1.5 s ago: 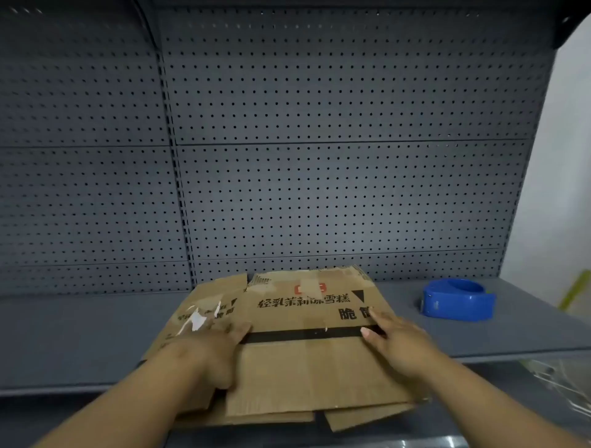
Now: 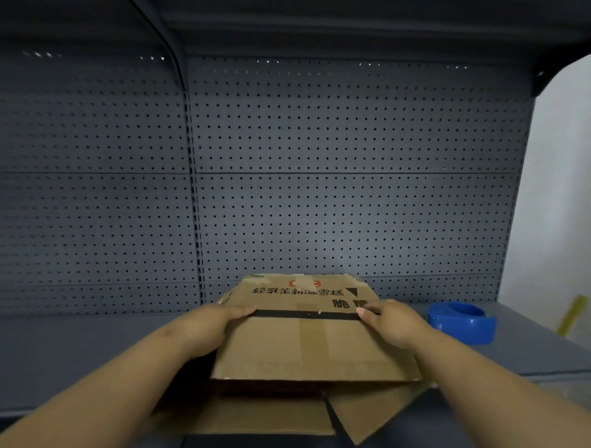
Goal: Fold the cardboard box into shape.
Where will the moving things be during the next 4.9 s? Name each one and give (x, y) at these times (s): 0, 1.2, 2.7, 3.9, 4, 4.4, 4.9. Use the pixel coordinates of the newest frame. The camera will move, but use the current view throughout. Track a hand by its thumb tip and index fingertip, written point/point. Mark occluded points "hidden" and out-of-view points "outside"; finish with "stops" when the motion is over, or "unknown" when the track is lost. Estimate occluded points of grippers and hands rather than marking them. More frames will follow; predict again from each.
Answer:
brown cardboard box: (300, 351) (264, 344) (268, 341) (268, 341) (267, 343) (268, 340) (263, 339)
left hand: (247, 319)/(265, 318) (172, 298)/(196, 283) (190, 287)/(157, 250) (192, 308)/(182, 263) (186, 309)/(181, 265) (178, 334)/(184, 269) (178, 341)/(175, 266)
right hand: (357, 305)/(357, 309) (338, 359)/(318, 276) (327, 319)/(348, 287) (327, 313)/(352, 290) (326, 318)/(350, 290) (326, 315)/(349, 284) (316, 321)/(339, 289)

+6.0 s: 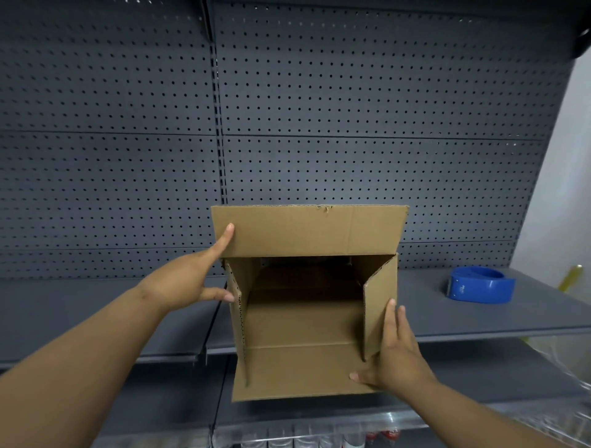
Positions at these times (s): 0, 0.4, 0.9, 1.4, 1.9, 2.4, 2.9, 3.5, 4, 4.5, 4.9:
brown cardboard box: (312, 297) (313, 298) (317, 295) (318, 293) (316, 294) (316, 293) (318, 292) (319, 284) (323, 282) (353, 279) (362, 279)
left hand: (235, 299)/(231, 223) (256, 285)/(214, 219) (262, 277)/(211, 221) (250, 285)/(259, 253) (262, 317)/(268, 255) (270, 284)/(260, 241) (269, 283)/(261, 240) (269, 284)/(262, 242) (327, 318)/(330, 246) (359, 308)/(368, 246) (368, 307)/(381, 245)
right hand: (345, 369)/(400, 296) (372, 300)/(386, 273) (376, 262)/(412, 217) (413, 288)/(386, 246) (372, 289)/(378, 247) (366, 298)/(376, 251) (357, 396)/(333, 305) (350, 315)/(350, 243) (358, 314)/(358, 244) (387, 312)/(387, 243) (395, 311)/(394, 242)

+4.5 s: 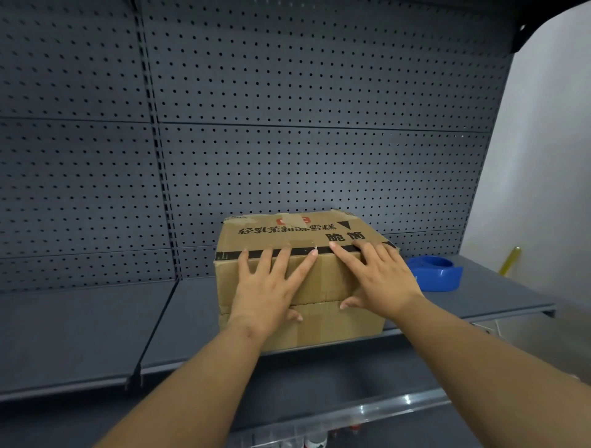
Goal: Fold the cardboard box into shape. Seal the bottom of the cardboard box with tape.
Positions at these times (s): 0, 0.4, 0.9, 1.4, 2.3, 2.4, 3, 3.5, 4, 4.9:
brown cardboard box: (303, 280) (313, 279) (325, 279) (334, 277) (358, 269) (358, 269) (361, 267) (354, 271) (355, 275) (352, 276)
blue tape dispenser: (433, 274) (433, 274) (433, 274) (433, 274) (433, 274) (432, 273) (429, 277) (446, 250) (426, 198) (403, 286)
left hand: (309, 310)/(315, 244) (319, 308)/(328, 243) (350, 300)/(337, 235) (349, 305)/(334, 245) (371, 300)/(356, 241) (371, 301)/(355, 243) (375, 295)/(355, 242) (370, 301)/(336, 244) (378, 291)/(343, 230) (349, 312)/(329, 245)
right hand: (340, 312)/(338, 239) (347, 310)/(345, 238) (356, 309)/(350, 239) (362, 273)/(365, 228) (419, 258)/(427, 236) (419, 269)/(427, 242) (433, 280)/(429, 264) (441, 259)/(454, 238) (423, 209)/(437, 173) (395, 304)/(403, 257)

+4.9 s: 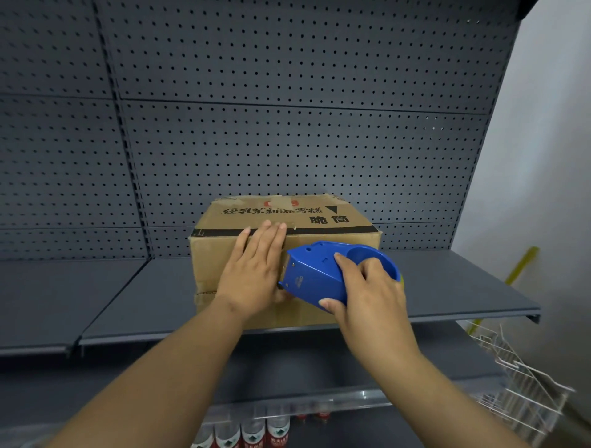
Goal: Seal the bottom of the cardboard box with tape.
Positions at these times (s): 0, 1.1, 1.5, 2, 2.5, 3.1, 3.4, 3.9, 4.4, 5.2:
blue tape dispenser: (337, 275) (282, 286) (276, 284) (255, 290) (248, 289) (250, 291) (241, 290) (231, 291) (225, 287) (232, 288)
left hand: (289, 299)/(273, 230) (227, 300)/(232, 232) (216, 301)/(224, 236) (205, 297)/(214, 237) (203, 276)/(207, 262) (210, 276)/(209, 282) (199, 276)/(202, 283) (192, 276)/(197, 287) (192, 269)/(203, 275) (197, 280)/(209, 270)
right hand: (317, 293)/(336, 244) (263, 332)/(285, 280) (255, 322)/(279, 276) (233, 313)/(257, 268) (228, 296)/(251, 250) (230, 299)/(251, 254) (220, 300)/(241, 259) (209, 303)/(233, 255) stops

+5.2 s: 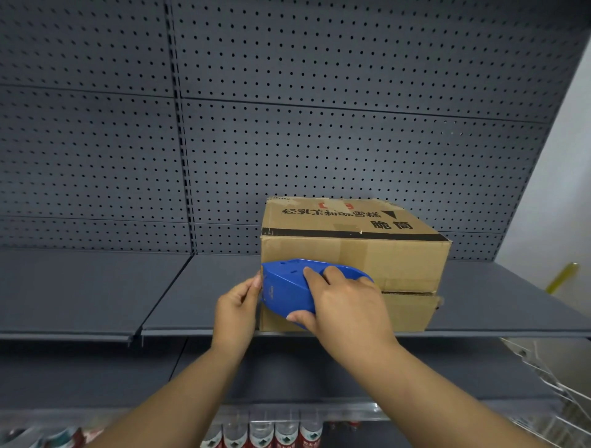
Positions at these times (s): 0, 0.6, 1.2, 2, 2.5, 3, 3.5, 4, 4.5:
brown cardboard box: (351, 265) (352, 264) (354, 264) (356, 264) (359, 264) (361, 265) (364, 263) stops
blue tape dispenser: (314, 292) (317, 294) (329, 295) (341, 297) (365, 299) (364, 300) (365, 298) (369, 300) (385, 298)
left hand: (260, 280)/(271, 271) (264, 282)/(272, 264) (266, 277)/(272, 263) (266, 279)/(269, 262) (269, 276)/(270, 257) (276, 288)/(291, 242) (304, 267)/(306, 238) stops
right hand: (283, 302)/(304, 257) (282, 310)/(298, 251) (302, 314)/(305, 251) (328, 304)/(326, 262) (357, 320)/(366, 288) (356, 313)/(363, 291) (360, 312)/(366, 290) (366, 314)/(367, 291) (378, 312)/(366, 266)

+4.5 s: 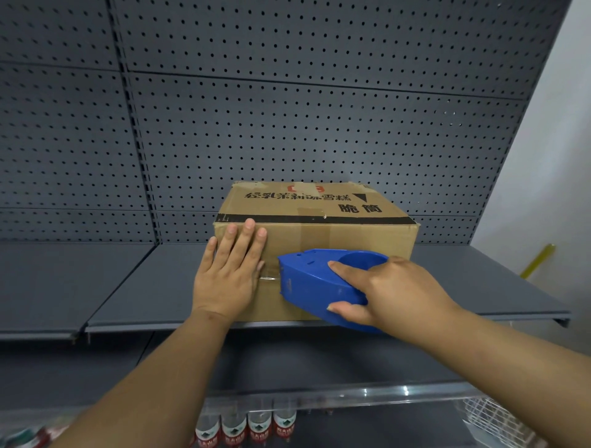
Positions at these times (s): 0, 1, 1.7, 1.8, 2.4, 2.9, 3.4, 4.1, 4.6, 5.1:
blue tape dispenser: (336, 286) (372, 288) (372, 287) (372, 288) (384, 289) (410, 287) (446, 287) (448, 288) (485, 285) (473, 281)
left hand: (259, 256)/(256, 225) (273, 258)/(280, 225) (309, 261)/(320, 230) (309, 260)/(320, 229) (309, 259)/(320, 229) (309, 258)/(320, 228) (308, 256)/(320, 227) (379, 261)/(396, 231) stops
right hand: (326, 302)/(320, 253) (360, 308)/(372, 280) (365, 309)/(367, 267) (367, 308)/(375, 279) (381, 305)/(374, 267) (406, 300)/(393, 253) (446, 316)/(448, 279) (450, 309)/(446, 278) (490, 302)/(475, 272) (482, 299)/(467, 268)

